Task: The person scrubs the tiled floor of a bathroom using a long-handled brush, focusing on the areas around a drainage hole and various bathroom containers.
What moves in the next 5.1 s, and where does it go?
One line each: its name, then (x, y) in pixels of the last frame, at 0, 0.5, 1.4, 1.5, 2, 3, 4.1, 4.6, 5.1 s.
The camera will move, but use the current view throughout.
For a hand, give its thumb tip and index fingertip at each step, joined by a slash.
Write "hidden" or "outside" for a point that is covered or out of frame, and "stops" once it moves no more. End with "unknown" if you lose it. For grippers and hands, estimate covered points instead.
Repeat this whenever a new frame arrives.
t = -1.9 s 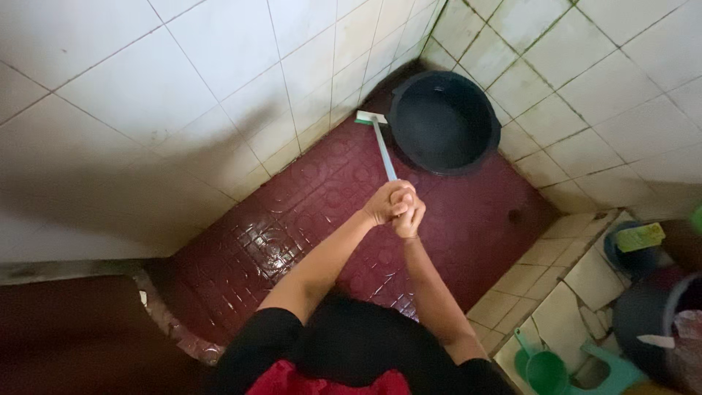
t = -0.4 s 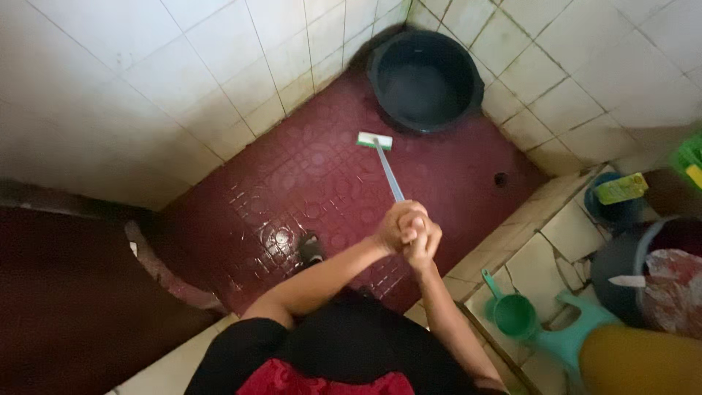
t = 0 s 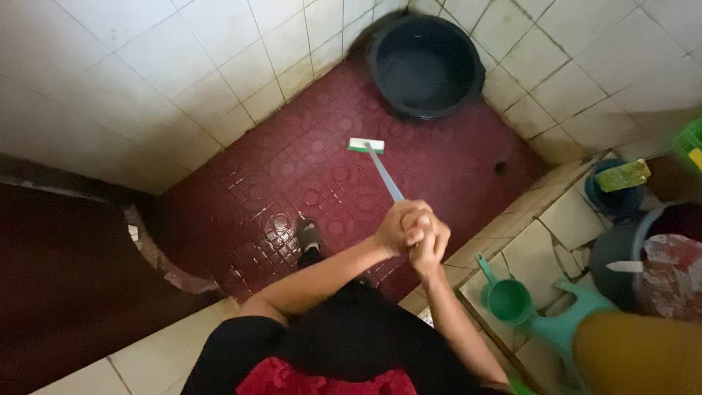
long-handled scrub brush with white and green head: (383, 171) (367, 146) (320, 86) (315, 89) (310, 73) (325, 59) (323, 47) (331, 11) outside
left hand: (417, 235)/(422, 225) (403, 207)/(407, 202) (356, 130)/(366, 129) (355, 134)/(364, 133) (339, 113)/(354, 118) (337, 102)/(351, 113) (350, 108)/(345, 101) (350, 53)/(350, 63) (351, 6)/(351, 28)
right hand: (423, 216)/(408, 225) (407, 192)/(396, 203) (363, 126)/(357, 139) (362, 126)/(355, 140) (346, 106)/(338, 121) (340, 103)/(331, 105) (330, 85)/(321, 87) (337, 38)/(330, 38) outside

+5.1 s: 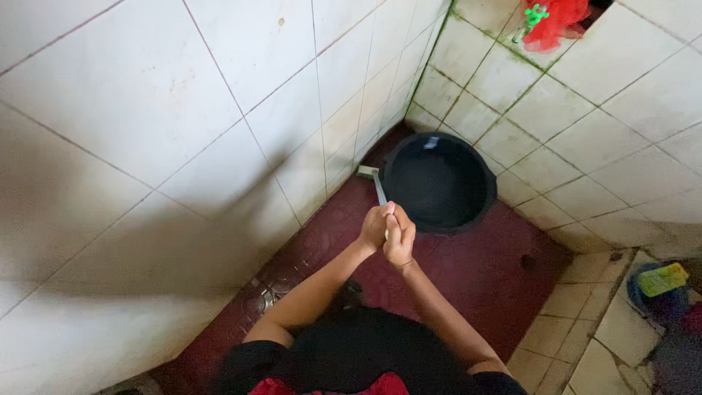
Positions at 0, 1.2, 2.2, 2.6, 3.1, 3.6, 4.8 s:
long-handled scrub brush with white and green head: (380, 190) (314, 248) (323, 286) (341, 309) (370, 329) (404, 340) (486, 340)
left hand: (392, 207)/(391, 220) (307, 305)/(327, 304) (320, 329)/(321, 342) (324, 358)/(320, 373) (346, 380)/(345, 394) (378, 393)/outside (466, 392)/(467, 394)
right hand: (393, 216)/(385, 215) (327, 295)/(315, 300) (304, 344)/(306, 326) (329, 340)/(331, 332) (357, 360)/(349, 358) (375, 392)/(371, 382) outside/(459, 387)

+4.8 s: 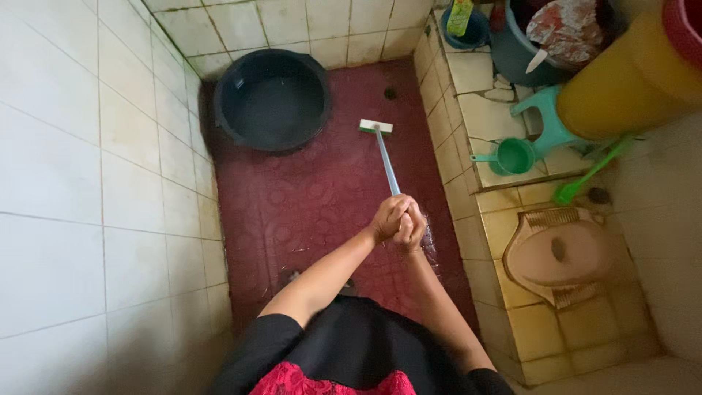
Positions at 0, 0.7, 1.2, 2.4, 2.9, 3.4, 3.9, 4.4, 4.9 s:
long-handled scrub brush with white and green head: (387, 162) (390, 125) (387, 85) (454, 22) (483, 19) (521, 50) (537, 167) (492, 226) (498, 239)
left hand: (411, 206)/(413, 207) (417, 168)/(413, 164) (391, 130)/(392, 122) (477, 45)/(471, 66) (519, 39)/(509, 65) (564, 76)/(542, 99) (548, 179)/(525, 186) (517, 235)/(489, 252) (466, 197)/(442, 221)
right hand: (409, 216)/(403, 209) (414, 172)/(406, 169) (387, 131)/(381, 133) (478, 45)/(468, 50) (529, 28)/(517, 35) (565, 56)/(558, 60) (575, 133)/(563, 141) (519, 223)/(514, 226) (479, 198)/(469, 197)

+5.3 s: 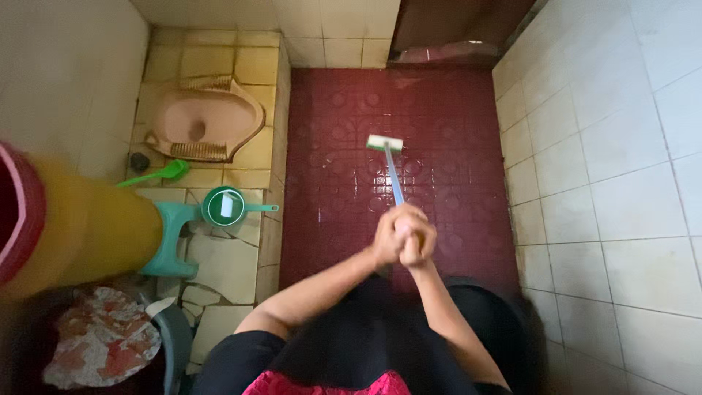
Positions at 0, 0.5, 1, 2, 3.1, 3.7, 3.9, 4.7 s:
long-handled scrub brush with white and green head: (394, 174) (409, 151) (427, 131) (433, 103) (419, 100) (396, 100) (384, 91) (427, 90)
left hand: (412, 229)/(422, 220) (431, 189)/(439, 195) (437, 172)/(445, 178) (455, 144)/(458, 155) (430, 137)/(440, 145) (418, 139)/(427, 145) (403, 133)/(408, 139) (436, 127)/(449, 139)
right hand: (411, 232)/(406, 236) (431, 202)/(422, 203) (437, 182)/(430, 182) (453, 157)/(442, 161) (430, 154)/(422, 153) (423, 156)/(416, 144) (398, 135)/(394, 134) (442, 135)/(435, 134)

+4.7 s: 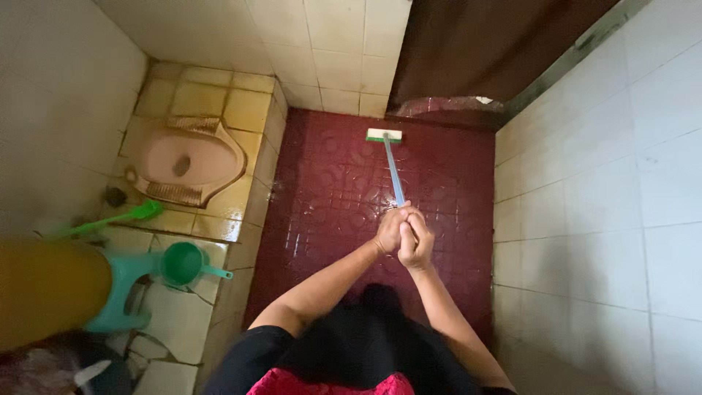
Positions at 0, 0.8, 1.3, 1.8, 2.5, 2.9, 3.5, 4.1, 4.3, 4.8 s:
long-handled scrub brush with white and green head: (394, 172) (456, 179) (494, 192) (503, 208) (514, 204) (522, 197) (520, 209) (519, 224) (518, 210) (515, 217)
left hand: (402, 209)/(417, 219) (465, 220)/(470, 229) (499, 230)/(501, 243) (530, 252)/(536, 256) (544, 263)/(551, 244) (545, 256)/(551, 233) (538, 267)/(537, 266) (541, 284)/(539, 286) (536, 264)/(530, 268) (542, 266)/(537, 272)
right hand: (404, 222)/(399, 219) (471, 232)/(466, 223) (506, 251)/(500, 240) (538, 273)/(547, 255) (536, 250)/(518, 240) (531, 248)/(514, 238) (532, 265)/(521, 256) (532, 287)/(521, 277) (529, 268)/(519, 259) (526, 269)/(513, 265)

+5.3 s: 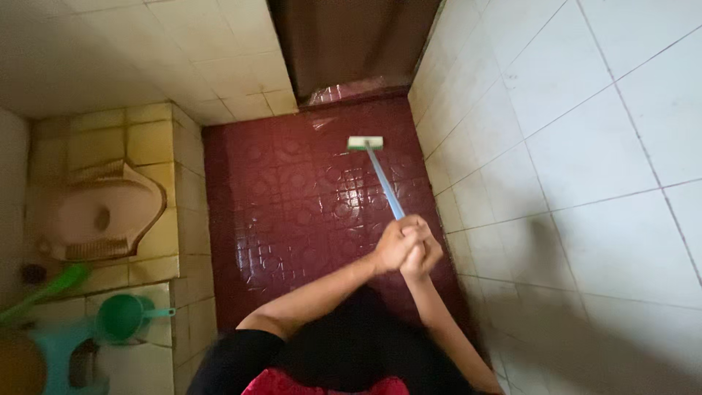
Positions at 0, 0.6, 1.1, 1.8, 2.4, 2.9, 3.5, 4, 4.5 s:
long-handled scrub brush with white and green head: (384, 182) (369, 200) (320, 203) (306, 205) (287, 186) (271, 197) (275, 185) (247, 202) (232, 229)
left hand: (422, 230)/(422, 234) (389, 243)/(393, 255) (350, 243)/(354, 256) (331, 236)/(338, 251) (313, 224)/(321, 235) (306, 244)/(305, 242) (305, 217)/(312, 223) (286, 231)/(289, 230) (266, 258)/(283, 260)
right hand: (419, 237)/(408, 230) (383, 255)/(375, 242) (347, 260)/(340, 250) (328, 255)/(323, 248) (316, 240)/(317, 230) (300, 253)/(299, 243) (304, 230)/(299, 220) (282, 239)/(275, 230) (266, 273)/(260, 275)

